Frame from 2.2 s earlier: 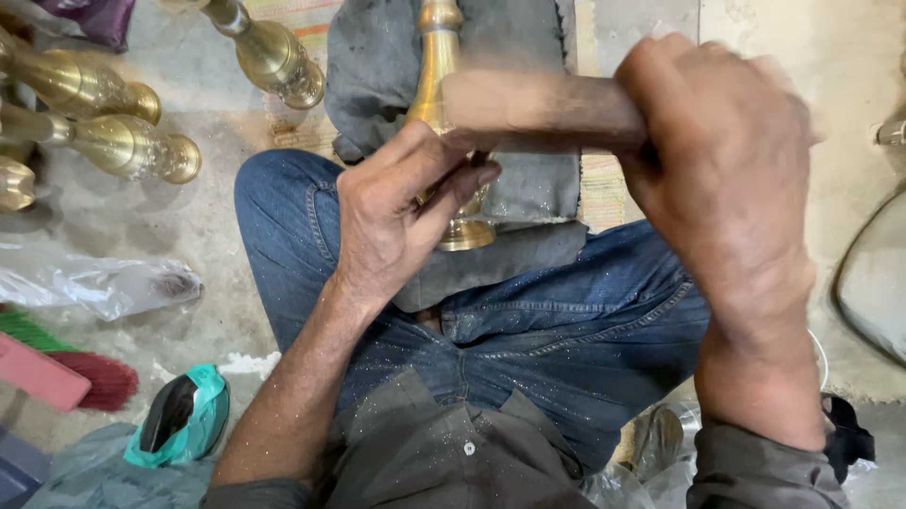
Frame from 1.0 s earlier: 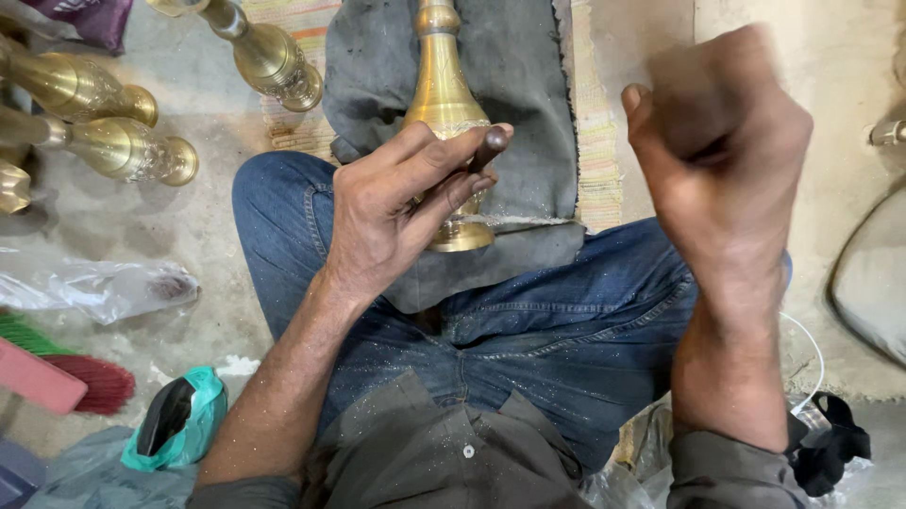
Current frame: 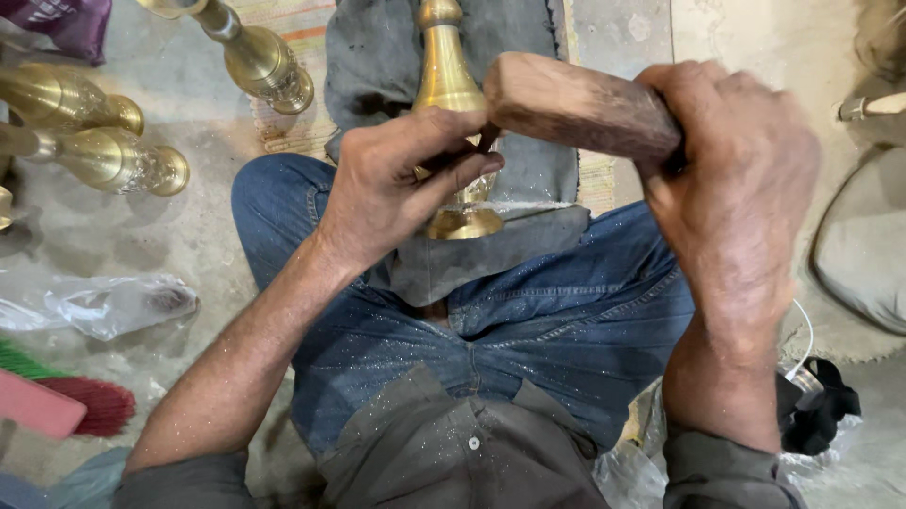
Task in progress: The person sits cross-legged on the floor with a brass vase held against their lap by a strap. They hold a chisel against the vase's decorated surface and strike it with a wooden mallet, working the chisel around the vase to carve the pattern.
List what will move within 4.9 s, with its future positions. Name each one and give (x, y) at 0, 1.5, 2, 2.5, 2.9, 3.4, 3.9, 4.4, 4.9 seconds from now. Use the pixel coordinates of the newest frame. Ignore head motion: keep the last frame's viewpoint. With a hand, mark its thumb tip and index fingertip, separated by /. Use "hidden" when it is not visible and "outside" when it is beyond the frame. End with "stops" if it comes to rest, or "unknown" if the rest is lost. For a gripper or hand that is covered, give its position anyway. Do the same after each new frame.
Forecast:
wooden mallet: (592, 110) (589, 101) (605, 95) (689, 83) (610, 101) (706, 71) (585, 113) (608, 82) (583, 23)
metal chisel: (484, 143) (492, 138) (497, 134) (503, 131) (501, 133) (505, 134) (496, 137) (462, 113) (465, 109)
left hand: (492, 170)/(487, 117) (497, 171)/(495, 119) (497, 168)/(497, 120) (498, 170)/(507, 115) (499, 168)/(507, 116) (498, 169)/(508, 118) (496, 168)/(510, 117) (468, 149)/(464, 95) (471, 151)/(462, 93)
right hand: (643, 131)/(656, 102) (639, 120)/(669, 109) (646, 122)/(663, 99) (625, 112)/(654, 102) (628, 122)/(662, 93) (619, 135)/(643, 130) (625, 136)/(655, 119) (623, 115)/(648, 94) (636, 76)/(652, 31)

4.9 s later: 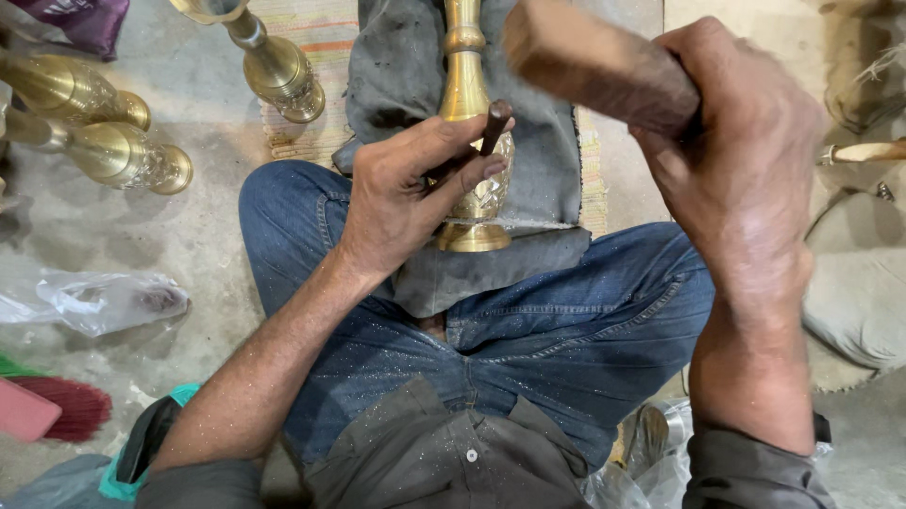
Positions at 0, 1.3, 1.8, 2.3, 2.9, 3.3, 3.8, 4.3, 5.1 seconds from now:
wooden mallet: (606, 66) (679, 82) (584, 111) (615, 85) (589, 101) (557, 85) (529, 119) (583, 71) (598, 89)
metal chisel: (491, 134) (496, 136) (492, 146) (496, 141) (493, 144) (383, 57) (419, 71) (501, 129) (507, 132)
left hand: (493, 173)/(490, 120) (493, 172)/(494, 122) (493, 173)/(494, 126) (493, 176)/(492, 126) (491, 172)/(495, 127) (402, 68)/(399, 30) (451, 90)/(439, 53) (508, 156)/(499, 118) (516, 161)/(505, 122)
right hand: (651, 117)/(669, 80) (647, 139)/(663, 112) (637, 125)/(673, 109) (625, 123)/(677, 110) (635, 139)/(656, 112) (513, 163)/(551, 110) (520, 178)/(531, 150) (633, 97)/(648, 49) (646, 96)/(664, 73)

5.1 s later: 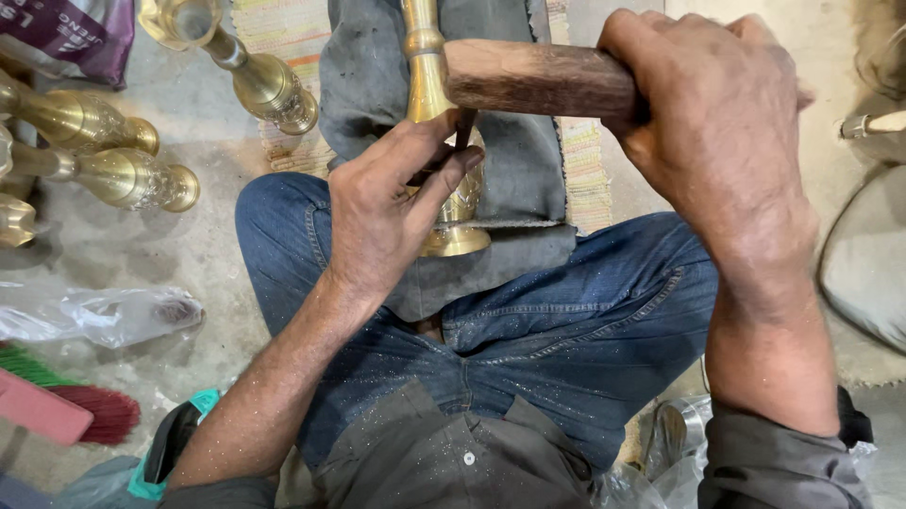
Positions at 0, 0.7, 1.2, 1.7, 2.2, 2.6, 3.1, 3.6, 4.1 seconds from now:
wooden mallet: (552, 81) (589, 38) (565, 34) (541, 75) (611, 37) (538, 88) (609, 49) (546, 73) (560, 55)
right hand: (606, 83)/(618, 57) (631, 90)/(643, 19) (594, 78)/(632, 46) (600, 95)/(606, 43) (603, 76)/(637, 47) (602, 92)/(617, 66) (600, 99)/(609, 78) (595, 91)/(626, 90) (585, 97)/(619, 60)

